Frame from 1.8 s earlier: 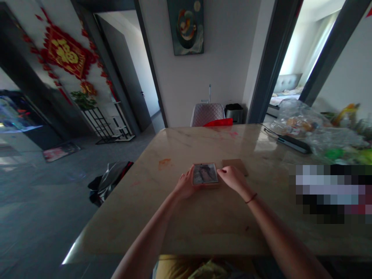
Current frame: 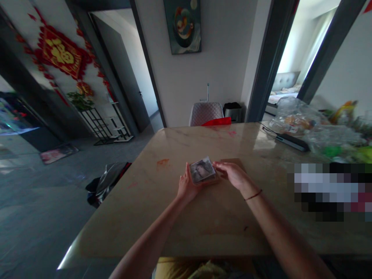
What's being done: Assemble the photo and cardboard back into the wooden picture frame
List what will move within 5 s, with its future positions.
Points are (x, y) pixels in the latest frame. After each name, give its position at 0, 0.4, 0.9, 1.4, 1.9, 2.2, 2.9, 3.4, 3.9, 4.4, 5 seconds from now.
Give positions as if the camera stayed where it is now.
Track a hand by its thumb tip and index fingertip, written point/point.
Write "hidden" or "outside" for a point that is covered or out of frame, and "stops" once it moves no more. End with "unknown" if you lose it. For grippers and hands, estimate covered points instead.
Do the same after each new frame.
left hand: (208, 182)/(188, 162) (209, 183)/(190, 162) (190, 163)/(189, 160) (192, 174)/(192, 166) (194, 172)/(192, 164) (192, 171)/(190, 164) (195, 172)/(191, 166) (198, 172)/(197, 165) (194, 174)/(196, 166) (196, 178)/(194, 167) (198, 179)/(194, 169)
right hand: (215, 165)/(211, 165) (214, 169)/(212, 165) (209, 171)/(208, 168) (212, 171)/(209, 171) (221, 166)/(217, 165) (221, 166)/(216, 166) (218, 167)/(214, 168) (218, 167)/(214, 169) (218, 168)/(214, 168) (212, 171)/(209, 168) (222, 171)/(233, 165)

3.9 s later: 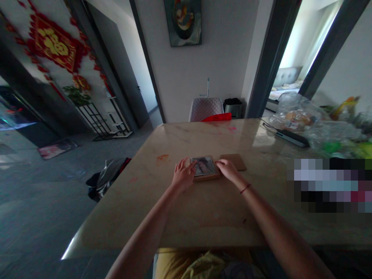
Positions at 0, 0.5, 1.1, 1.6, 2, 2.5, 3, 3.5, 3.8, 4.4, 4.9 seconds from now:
printed photo: (203, 166) (202, 166) (204, 167) (207, 170) (207, 167) hidden hidden hidden (207, 173) (207, 173) hidden
brown cardboard backing: (234, 162) (234, 162) (232, 161) (232, 159) (222, 152) (208, 165) (199, 159) (200, 157) (201, 159) (202, 165) (204, 165)
left hand: (194, 169)/(196, 162) (196, 173)/(194, 162) (198, 174)/(194, 164) (202, 187)/(196, 167) (206, 184)/(197, 166) (198, 164)/(197, 162) (198, 165)/(197, 164) (199, 167)/(197, 167) (193, 162)/(194, 166) (189, 163)/(190, 163) (192, 169)/(192, 161)
right hand: (217, 163)/(214, 163) (211, 166)/(208, 163) (222, 166)/(232, 160) (231, 157)/(231, 156) (234, 148)/(230, 147) (218, 154)/(214, 154) (210, 161)/(211, 161) (203, 169)/(208, 155) (211, 166)/(203, 157) (206, 173)/(199, 168) (203, 176)/(206, 166)

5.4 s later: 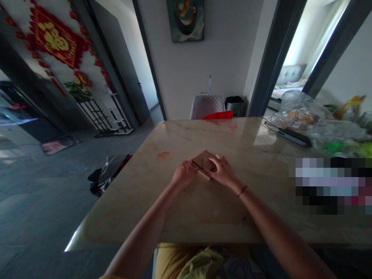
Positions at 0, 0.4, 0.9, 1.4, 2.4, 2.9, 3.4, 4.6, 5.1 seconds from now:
left hand: (197, 169)/(193, 159) (201, 171)/(194, 160) (201, 169)/(198, 160) (205, 173)/(198, 160) (208, 186)/(201, 163) (198, 187)/(194, 160) (191, 176)/(193, 161) (198, 172)/(204, 175) (200, 170)/(205, 170)
right hand: (205, 170)/(210, 159) (207, 170)/(209, 160) (206, 172)/(207, 161) (220, 162)/(212, 157) (207, 168)/(217, 162) (200, 178)/(203, 165) (195, 181)/(202, 161) (197, 175)/(205, 158) (209, 166)/(216, 156)

